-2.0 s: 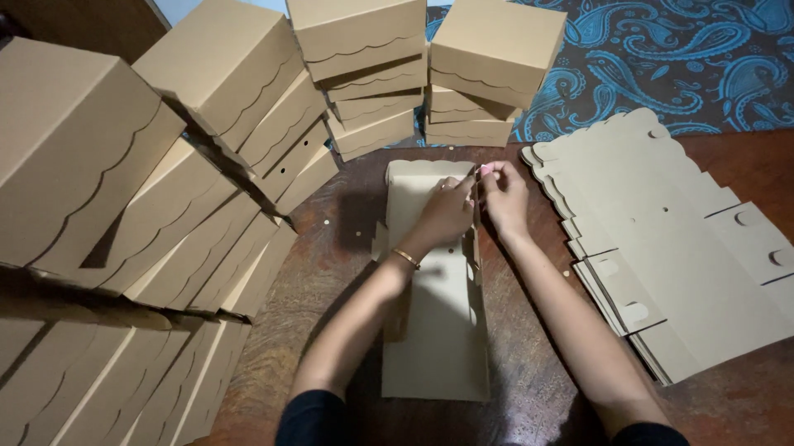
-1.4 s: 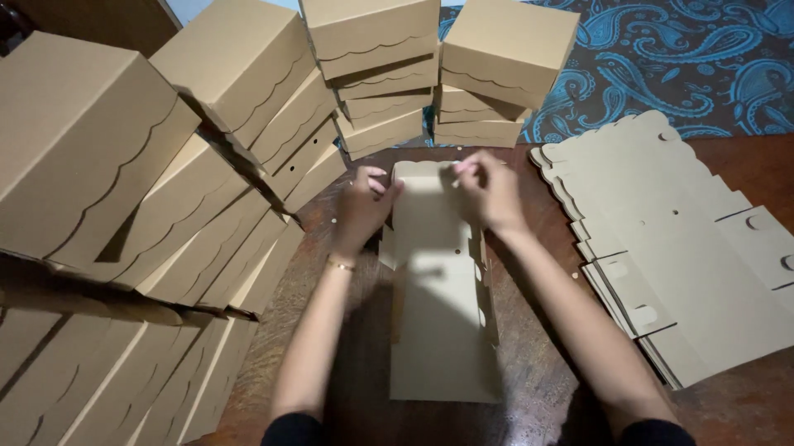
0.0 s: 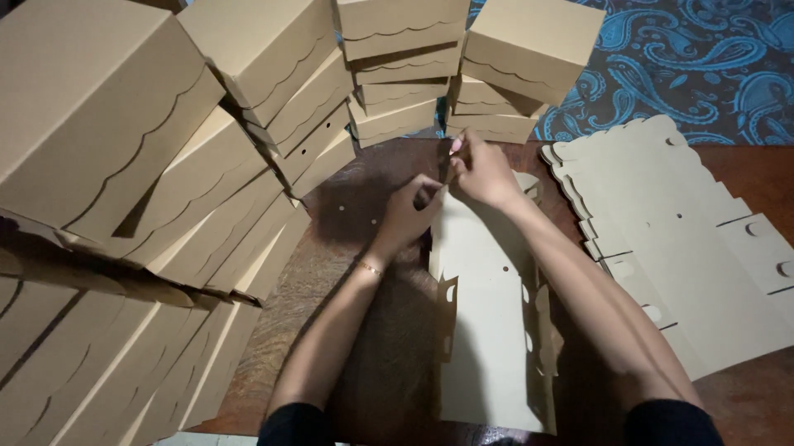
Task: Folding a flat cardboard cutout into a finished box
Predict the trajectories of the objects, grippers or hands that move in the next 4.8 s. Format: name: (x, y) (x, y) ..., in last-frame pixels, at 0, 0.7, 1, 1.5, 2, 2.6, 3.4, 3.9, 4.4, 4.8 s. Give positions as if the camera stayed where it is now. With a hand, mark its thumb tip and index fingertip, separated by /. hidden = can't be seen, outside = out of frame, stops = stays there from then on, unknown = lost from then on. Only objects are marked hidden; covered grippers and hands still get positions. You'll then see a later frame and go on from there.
brown cardboard box cutout with scalloped lid: (489, 282) (502, 282) (504, 275) (505, 274) (508, 275) (510, 274) (491, 257) (481, 245) (451, 243) (437, 234)
left hand: (439, 194)/(440, 185) (434, 187)/(432, 194) (435, 184)/(433, 196) (430, 175)/(432, 187) (440, 187)/(432, 195) (440, 187)/(432, 199) (429, 180)/(419, 183) (522, 277)/(512, 265) (483, 235)/(492, 211) (471, 228)/(459, 189)
right hand: (455, 164)/(457, 150) (468, 177)/(467, 176) (473, 157)/(473, 156) (453, 180)/(453, 181) (444, 182)/(442, 197) (451, 183)/(445, 196) (526, 214)/(540, 208) (527, 226)/(522, 230) (484, 276)/(487, 256) (506, 246)/(508, 252)

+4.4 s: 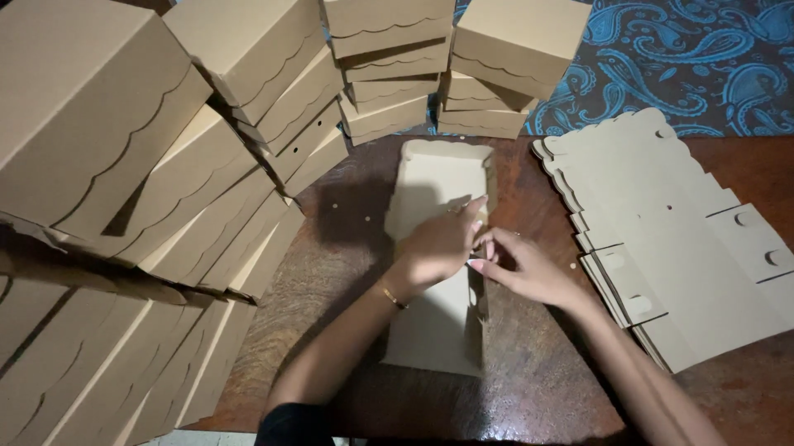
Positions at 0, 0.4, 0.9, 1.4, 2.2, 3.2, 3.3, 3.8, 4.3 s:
brown cardboard box cutout with scalloped lid: (440, 238) (426, 229) (443, 226) (445, 221) (481, 219) (496, 223) (491, 227) (498, 225) (535, 214)
left hand: (471, 229)/(480, 206) (459, 221)/(447, 184) (484, 238)/(480, 231) (482, 247)/(489, 227) (501, 250)/(502, 235) (475, 238)/(450, 212) (475, 237)/(452, 216) (476, 236)/(462, 249) (467, 213)/(460, 226)
right hand: (474, 270)/(477, 250) (495, 240)/(497, 246) (505, 224)/(503, 229) (501, 225)/(499, 233) (523, 215)/(536, 217) (468, 197)/(473, 196) (475, 191)/(477, 191) (480, 179)/(481, 174) (514, 186)/(518, 193)

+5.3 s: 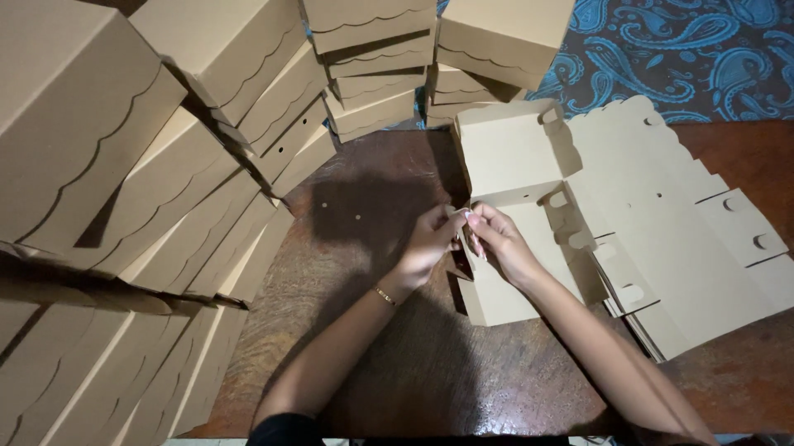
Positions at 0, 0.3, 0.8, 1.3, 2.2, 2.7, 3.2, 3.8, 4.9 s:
brown cardboard box cutout with scalloped lid: (521, 206) (523, 211) (513, 215) (503, 219) (474, 214) (485, 200) (504, 190) (506, 193) (439, 227)
left hand: (470, 212)/(465, 224) (473, 217)/(474, 225) (475, 215)/(456, 229) (468, 218)/(449, 231) (527, 345)/(512, 312) (506, 307)/(493, 303) (493, 263)/(486, 274) (508, 267)/(498, 276) (486, 295)/(488, 266)
right hand: (470, 216)/(471, 228) (480, 209)/(473, 226) (475, 217)/(469, 224) (468, 223)/(467, 228) (527, 247)/(540, 261) (535, 243)/(532, 253) (534, 254)/(532, 263) (517, 271)/(528, 285) (506, 276)/(502, 282)

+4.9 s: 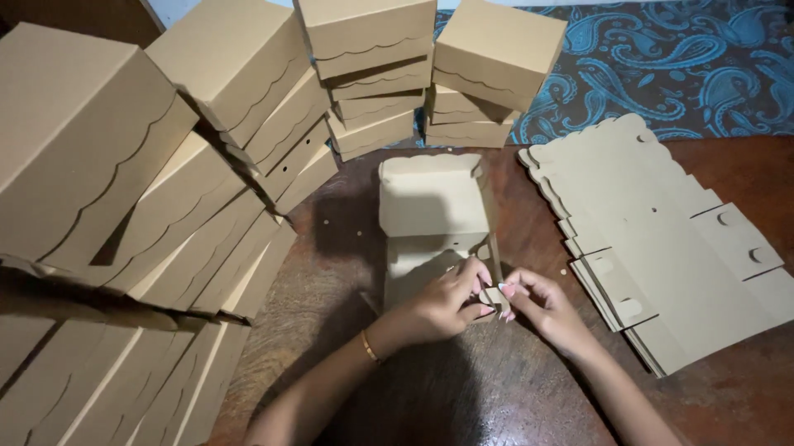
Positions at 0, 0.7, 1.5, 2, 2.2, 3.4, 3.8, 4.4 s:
brown cardboard box cutout with scalloped lid: (438, 244) (441, 246) (459, 257) (454, 261) (461, 257) (454, 238) (447, 228) (478, 248)
left hand: (485, 310)/(487, 281) (496, 317)/(495, 258) (432, 309)/(434, 306) (416, 310)/(419, 286) (423, 305)/(417, 261) (428, 303)/(427, 307) (416, 287)/(410, 306) (427, 294)/(421, 321)
right hand: (505, 291)/(501, 298) (491, 300)/(505, 303) (425, 348)/(433, 322) (462, 387)/(456, 381) (466, 381)/(465, 380) (457, 311)/(450, 315) (434, 301)/(446, 303) (437, 301)/(452, 322)

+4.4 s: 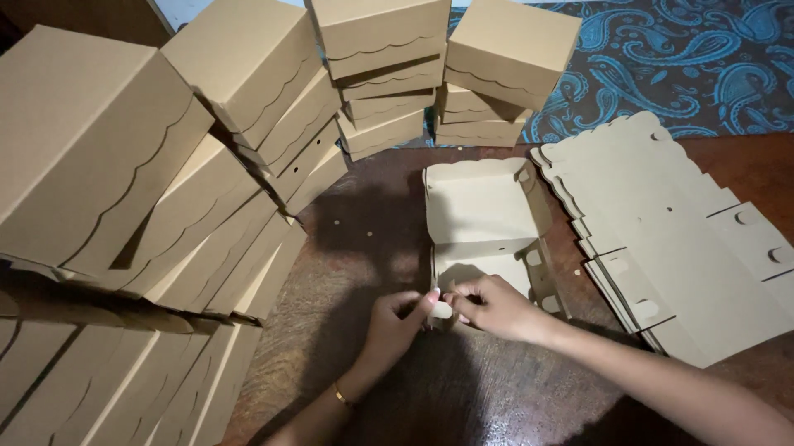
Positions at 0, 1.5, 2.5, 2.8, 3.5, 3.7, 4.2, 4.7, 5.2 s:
brown cardboard box cutout with scalloped lid: (488, 248) (514, 267) (522, 279) (516, 279) (515, 280) (510, 272) (497, 267) (481, 260) (480, 264)
left hand: (435, 295)/(429, 322) (451, 318)/(435, 327) (459, 328)/(437, 342) (460, 332)/(438, 346) (459, 344)/(440, 351) (458, 343)/(440, 345) (456, 331)/(432, 338) (448, 325)/(425, 339) (433, 326)/(421, 336)
right hand: (446, 302)/(460, 323) (453, 331)/(465, 346) (461, 337)/(474, 354) (459, 341)/(475, 357) (462, 347)/(469, 361) (460, 342)/(466, 355) (456, 323)/(450, 332) (465, 331)/(435, 304) (536, 220)/(548, 205)

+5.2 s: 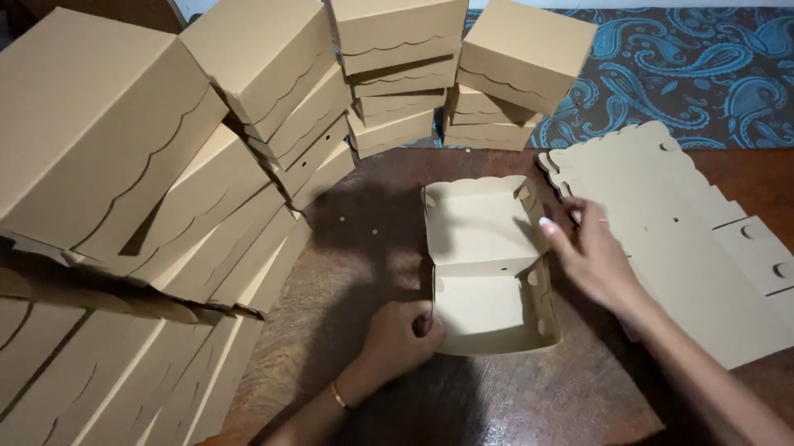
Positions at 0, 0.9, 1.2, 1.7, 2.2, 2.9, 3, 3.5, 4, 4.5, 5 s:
brown cardboard box cutout with scalloped lid: (488, 266) (489, 297) (487, 305) (469, 279) (456, 279) (456, 252) (457, 252) (453, 241) (451, 241) (453, 243) (483, 230)
left hand: (438, 327)/(425, 336) (418, 288)/(417, 252) (418, 291)/(425, 257) (416, 274)/(390, 235) (512, 248)/(489, 220) (505, 227)/(509, 215) (505, 227)/(507, 213) (503, 228)/(505, 213) (505, 228)/(512, 215) (513, 237)/(518, 227) (467, 199)/(427, 142)
right hand: (547, 225)/(559, 210) (566, 286)/(550, 274) (559, 300)/(539, 274) (556, 259)/(540, 240) (551, 227)/(547, 209) (533, 224)/(529, 226) (531, 223)/(527, 224) (533, 223)/(522, 225) (534, 222)/(527, 223) (515, 229)/(538, 203) (542, 205)/(559, 161)

